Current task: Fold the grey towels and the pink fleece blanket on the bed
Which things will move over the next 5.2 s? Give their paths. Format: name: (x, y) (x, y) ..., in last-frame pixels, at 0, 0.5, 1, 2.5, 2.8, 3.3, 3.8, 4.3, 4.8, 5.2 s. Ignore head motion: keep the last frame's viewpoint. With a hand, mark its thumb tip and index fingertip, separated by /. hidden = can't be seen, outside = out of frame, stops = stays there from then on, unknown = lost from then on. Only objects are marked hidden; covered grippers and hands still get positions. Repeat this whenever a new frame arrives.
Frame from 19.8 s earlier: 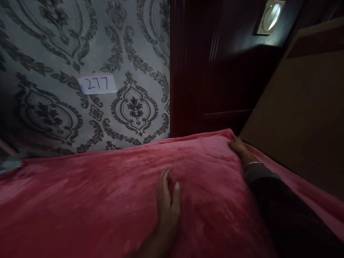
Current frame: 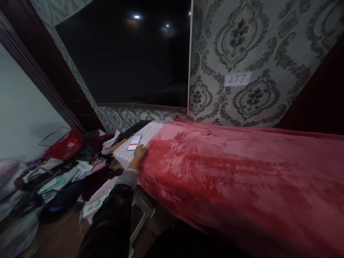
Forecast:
pink fleece blanket: (253, 172) (253, 172) (249, 178) (252, 174) (252, 174) (250, 177) (262, 181) (265, 184) stops

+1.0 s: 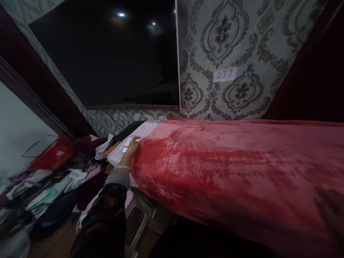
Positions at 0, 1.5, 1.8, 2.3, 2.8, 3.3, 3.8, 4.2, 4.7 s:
pink fleece blanket: (242, 168) (244, 164) (245, 164) (243, 167) (254, 169) (257, 172) (257, 172) (257, 171) (252, 168)
left hand: (141, 144)/(142, 138) (140, 127)/(138, 125) (141, 126)/(139, 124) (145, 128)/(143, 131) (151, 127)/(146, 131) (154, 130)/(151, 133) (156, 135)/(155, 138) (160, 132)/(161, 133) (203, 155)/(203, 156)
right hand: (318, 199)/(307, 189) (188, 158)/(189, 151) (193, 154)/(191, 156) (210, 143)/(210, 147) (209, 148)/(217, 154) (210, 151)/(218, 158) (206, 152)/(214, 159) (206, 151)/(214, 157) (207, 151)/(207, 155)

